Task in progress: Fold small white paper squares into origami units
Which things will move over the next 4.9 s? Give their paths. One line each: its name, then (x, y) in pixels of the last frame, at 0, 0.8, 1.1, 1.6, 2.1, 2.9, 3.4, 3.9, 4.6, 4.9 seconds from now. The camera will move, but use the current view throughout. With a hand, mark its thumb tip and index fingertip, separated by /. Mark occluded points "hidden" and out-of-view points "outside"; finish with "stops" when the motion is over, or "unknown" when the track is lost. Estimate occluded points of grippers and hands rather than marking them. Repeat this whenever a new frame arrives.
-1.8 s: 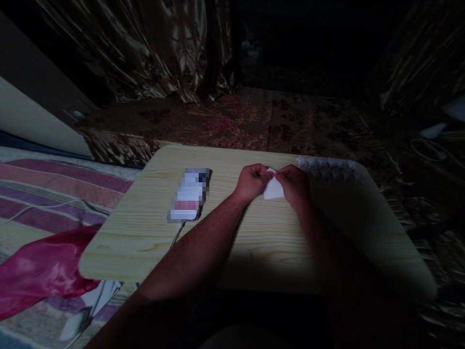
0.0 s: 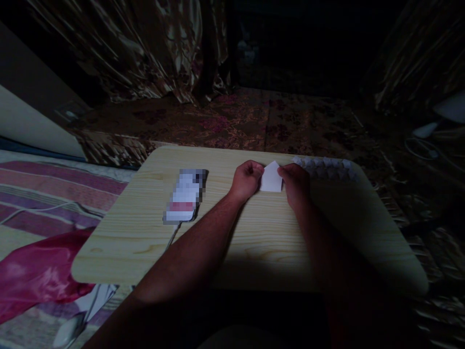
small white paper square: (272, 178) (268, 181) (267, 182) (262, 166) (262, 160) (263, 163) (263, 165) (264, 167) (265, 168) (271, 168)
left hand: (265, 168)/(262, 171) (271, 175)/(266, 175) (271, 176)/(266, 177) (274, 173)/(269, 173) (270, 172)/(263, 177) (271, 174)/(266, 177) (272, 176)/(267, 181) (272, 178)/(267, 183) (272, 182)/(269, 184) (269, 170)/(263, 177)

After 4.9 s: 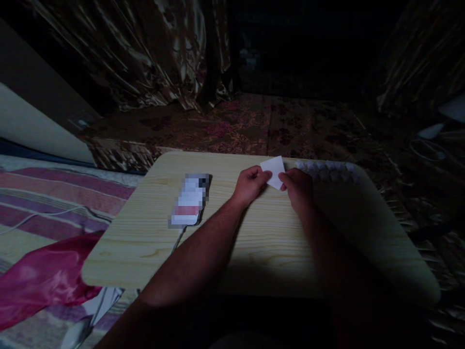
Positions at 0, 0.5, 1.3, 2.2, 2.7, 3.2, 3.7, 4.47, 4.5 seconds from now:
small white paper square: (273, 172) (274, 179) (274, 181) (274, 182) (275, 184) (273, 184) (272, 183) (273, 177) (273, 177)
left hand: (271, 174)/(266, 181) (270, 177)/(269, 175) (266, 176)/(266, 173) (265, 173)/(264, 170) (267, 174)/(268, 173) (264, 175)/(266, 173) (263, 173)/(263, 169) (273, 175)/(268, 180) (274, 175)/(268, 180)
right hand: (279, 172)/(281, 179) (274, 177)/(272, 178) (276, 182)/(270, 172) (279, 182)/(271, 177) (276, 180)/(271, 174) (279, 183)/(269, 176) (279, 183)/(268, 176) (277, 180)/(272, 165) (277, 180)/(272, 164)

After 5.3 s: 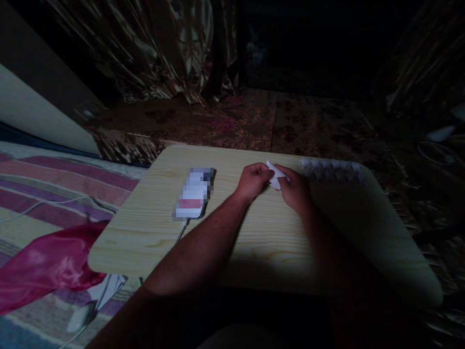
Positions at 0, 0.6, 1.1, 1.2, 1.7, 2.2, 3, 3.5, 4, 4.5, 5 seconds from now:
left hand: (275, 172)/(269, 176) (274, 173)/(269, 176) (276, 172)/(270, 165) (277, 170)/(268, 159) (275, 171)/(272, 164) (278, 177)/(278, 171) (280, 177)/(279, 172) (273, 171)/(269, 163) stops
right hand: (281, 177)/(274, 166) (282, 171)/(278, 172) (277, 175)/(280, 173) (278, 174)/(282, 172) (275, 175)/(281, 176) (281, 176)/(282, 171) (286, 172)/(286, 172) (287, 173)/(284, 166) (293, 164)/(285, 164) (286, 172)/(279, 169) (284, 173)/(278, 171)

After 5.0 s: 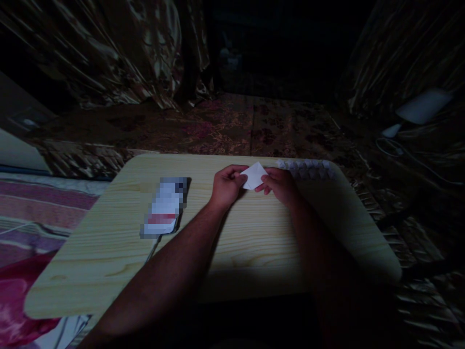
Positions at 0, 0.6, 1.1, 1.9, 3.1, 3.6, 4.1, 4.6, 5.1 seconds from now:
small white paper square: (254, 176) (251, 181) (252, 188) (252, 175) (249, 181) stops
left hand: (248, 176)/(248, 169) (247, 175)/(248, 173) (254, 182)/(249, 179) (252, 179)/(249, 169) (251, 177)/(246, 174) stops

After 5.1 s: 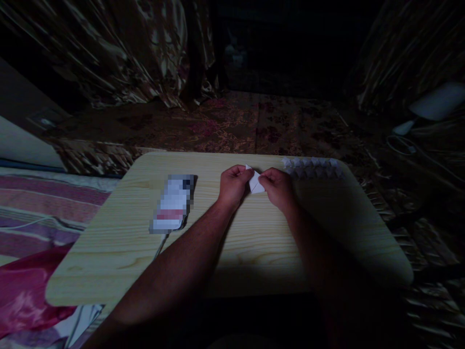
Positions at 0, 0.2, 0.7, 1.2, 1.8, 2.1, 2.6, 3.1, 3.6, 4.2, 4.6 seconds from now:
left hand: (254, 171)/(251, 174) (253, 171)/(249, 173) (258, 175)/(254, 177) (258, 174)/(252, 177) (258, 174)/(252, 177) (258, 175)/(253, 177) (252, 171)/(249, 173) (249, 170)/(246, 173) (252, 170)/(248, 171) (250, 169)/(248, 173) (243, 166)/(242, 170)

